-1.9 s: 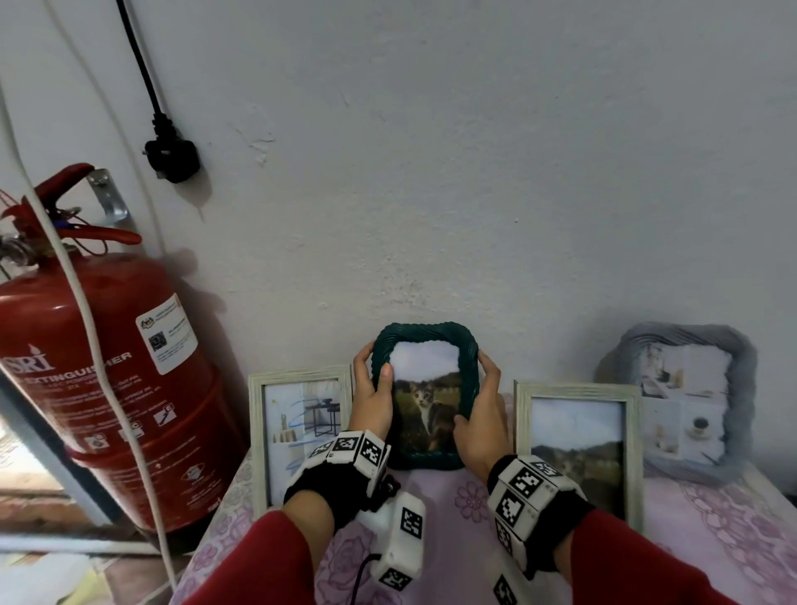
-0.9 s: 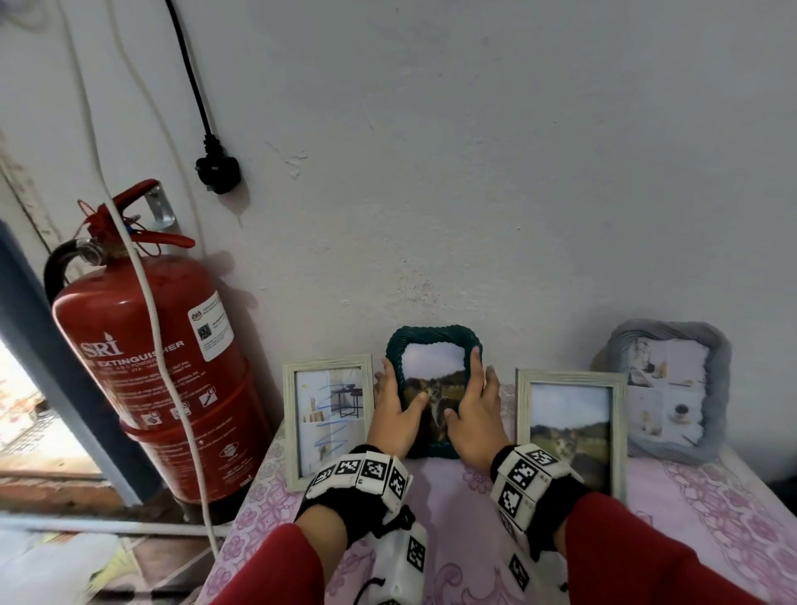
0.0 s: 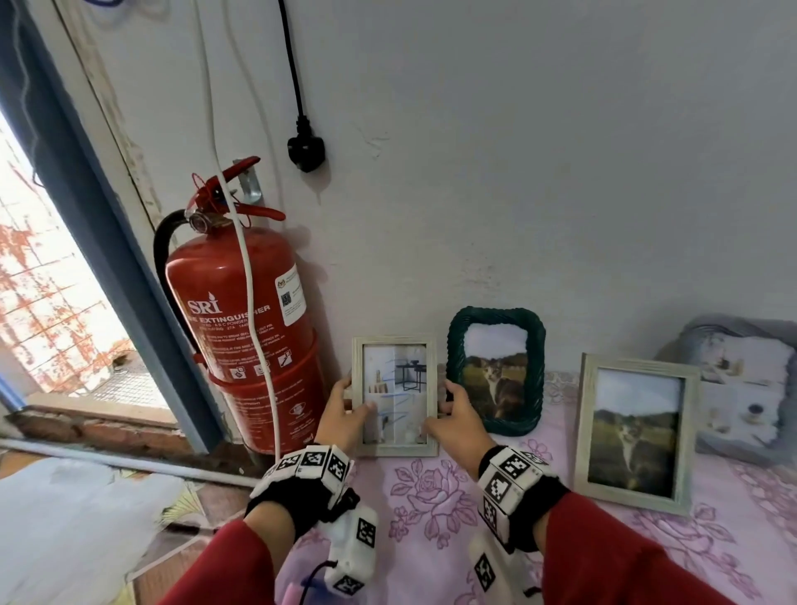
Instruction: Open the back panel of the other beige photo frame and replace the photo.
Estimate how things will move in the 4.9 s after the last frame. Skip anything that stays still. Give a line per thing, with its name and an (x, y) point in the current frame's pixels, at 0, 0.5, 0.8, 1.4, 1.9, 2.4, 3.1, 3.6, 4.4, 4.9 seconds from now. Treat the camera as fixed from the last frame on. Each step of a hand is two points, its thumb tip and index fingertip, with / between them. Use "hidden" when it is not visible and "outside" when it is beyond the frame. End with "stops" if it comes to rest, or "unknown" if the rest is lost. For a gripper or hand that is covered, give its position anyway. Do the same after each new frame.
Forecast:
beige photo frame with scribbled glass: (395, 397) (419, 403) (475, 441) outside outside outside outside outside outside outside
rounded-corner furniture print with white back: (395, 395) (419, 405) (477, 444) outside outside outside hidden hidden hidden hidden
left hand: (370, 403)/(353, 375) (379, 399)/(373, 365) (420, 435)/(414, 391) (591, 603)/(577, 536) outside outside outside outside outside outside
right hand: (424, 424)/(443, 380) (472, 407)/(475, 392) (547, 428)/(540, 418) (785, 602)/(766, 580) outside outside outside outside outside outside

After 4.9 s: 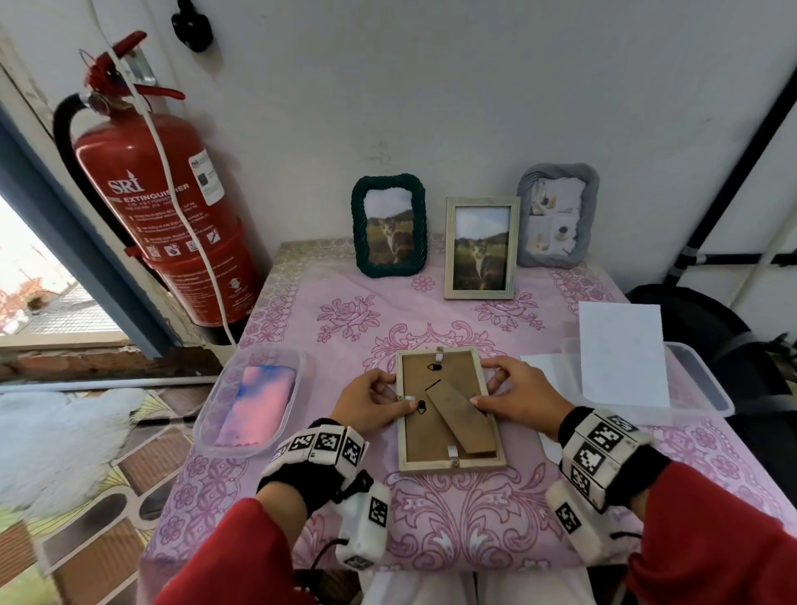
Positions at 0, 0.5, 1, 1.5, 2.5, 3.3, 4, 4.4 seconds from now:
left hand: (413, 402)/(394, 383) (414, 395)/(399, 384) (412, 390)/(397, 381) (420, 385)/(394, 383) (407, 376)/(395, 382) (402, 376)/(398, 376) (433, 474)/(452, 435) (437, 475)/(447, 428)
right hand: (472, 399)/(479, 361) (473, 396)/(478, 359) (471, 393)/(478, 359) (470, 391)/(480, 360) (477, 386)/(479, 362) (473, 381)/(482, 361) (430, 354)/(455, 349) (437, 359)/(450, 349)

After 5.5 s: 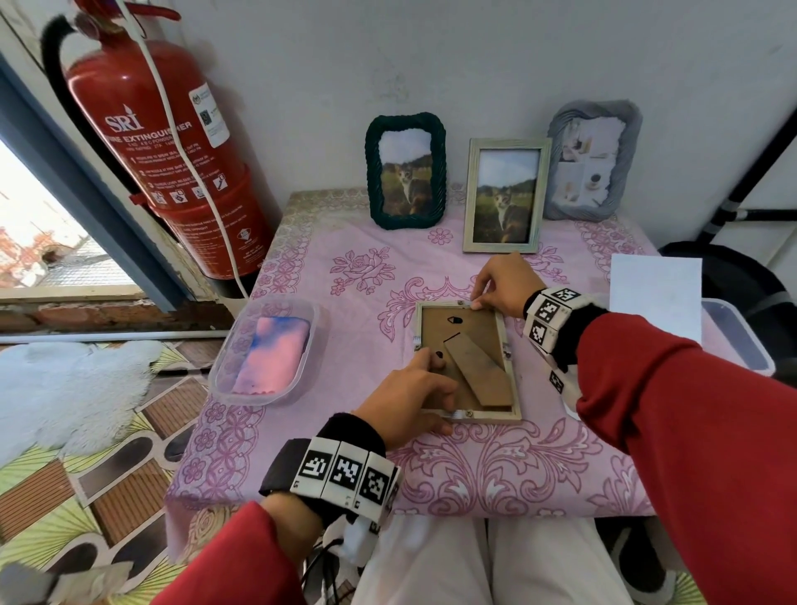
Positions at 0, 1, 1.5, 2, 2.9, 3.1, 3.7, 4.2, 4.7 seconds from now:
brown back panel with stand: (466, 361) (470, 366) (469, 360) (430, 342) (379, 364) (382, 363) (383, 355) stops
left hand: (449, 427)/(445, 410) (429, 370)/(423, 340) (440, 372)/(425, 339) (392, 356)/(388, 320) (348, 384)/(337, 348) (361, 396)/(348, 350) (461, 367)/(436, 309) (461, 346)/(432, 313) (438, 340)/(439, 300)
right hand: (472, 308)/(473, 301) (456, 367)/(492, 369) (459, 370)/(485, 347) (504, 376)/(486, 342) (515, 376)/(507, 326) stops

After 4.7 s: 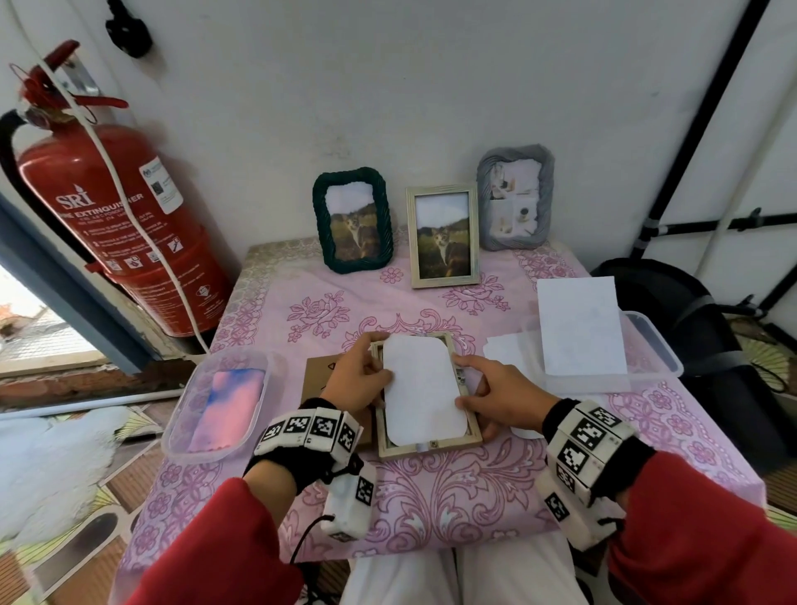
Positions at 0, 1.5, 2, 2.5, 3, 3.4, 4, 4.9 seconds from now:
rounded-corner furniture print with white back: (422, 389) (422, 370) (455, 361) (515, 375) (546, 384) (553, 388) (579, 400) (579, 400)
left hand: (389, 375)/(388, 337) (401, 388)/(385, 349) (437, 379)/(416, 342) (491, 388)/(469, 350) (530, 396)/(503, 356) (524, 407)/(505, 362) (518, 371)/(522, 358) (556, 356)/(544, 318)
right hand: (460, 400)/(452, 354) (481, 374)/(463, 360) (543, 389)/(546, 362) (563, 384)/(568, 382) (560, 392)/(564, 389) (561, 393)/(561, 389) (583, 386)/(558, 381) (614, 354)/(620, 316)

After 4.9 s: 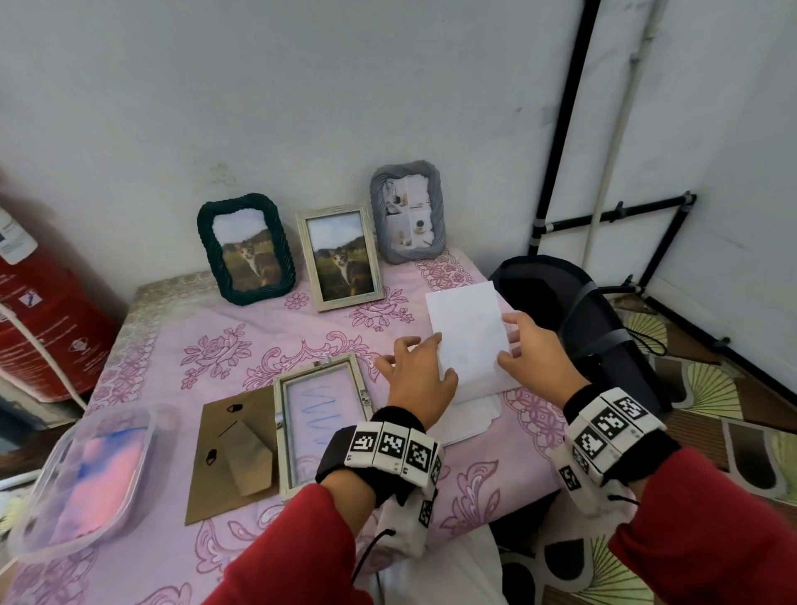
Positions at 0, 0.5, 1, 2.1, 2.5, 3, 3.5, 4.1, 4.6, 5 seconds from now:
rectangular photo with white back: (470, 332) (474, 321) (431, 293) (316, 399) (312, 415) (314, 420) (317, 428) (316, 428) (314, 427) (310, 431)
left hand: (450, 362)/(437, 327) (442, 350)/(432, 307) (404, 332)/(386, 283) (298, 416)/(277, 365) (303, 435)/(277, 382) (303, 446)/(277, 389) (303, 444)/(285, 398) (306, 447)/(289, 392) (306, 445)/(288, 392) (280, 436)/(256, 396)
right hand: (501, 352)/(504, 315) (512, 326)/(511, 301) (481, 296)/(479, 272) (362, 413)/(352, 360) (358, 431)/(348, 377) (360, 433)/(350, 377) (361, 433)/(352, 382) stops

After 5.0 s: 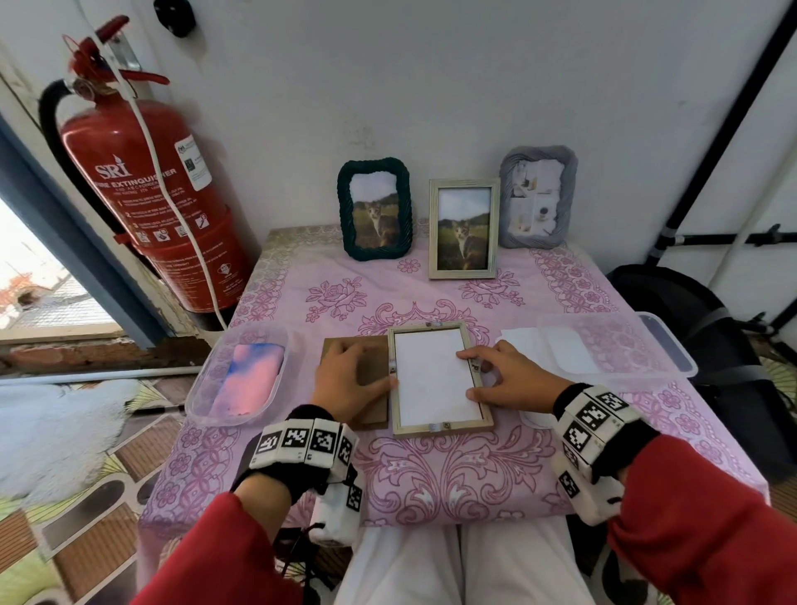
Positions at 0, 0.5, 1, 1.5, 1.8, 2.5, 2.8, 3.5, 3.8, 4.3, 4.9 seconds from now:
brown back panel with stand: (357, 379) (359, 382) (360, 365) (373, 336) (402, 354) (414, 369) (433, 378) stops
rectangular photo with white back: (436, 377) (438, 376) (437, 377) (441, 377) (453, 374) (461, 361) (461, 361) hidden hidden hidden hidden
left hand: (393, 379)/(374, 340) (360, 379)/(340, 350) (346, 354)/(337, 319) (356, 330)/(341, 297) (383, 349)/(370, 313) (395, 371)/(378, 339) (405, 385)/(389, 359) (413, 390)/(392, 356) (411, 389)/(392, 355) (416, 402)/(395, 351) (405, 382)/(392, 358)
right hand: (466, 392)/(457, 350) (463, 394)/(458, 349) (464, 396)/(459, 349) (463, 395)/(458, 348) (464, 395)/(461, 344) (467, 389)/(465, 340) (476, 383)/(465, 343) (464, 379)/(465, 340) (462, 380)/(464, 341) (460, 382)/(465, 343) (472, 350)/(475, 352)

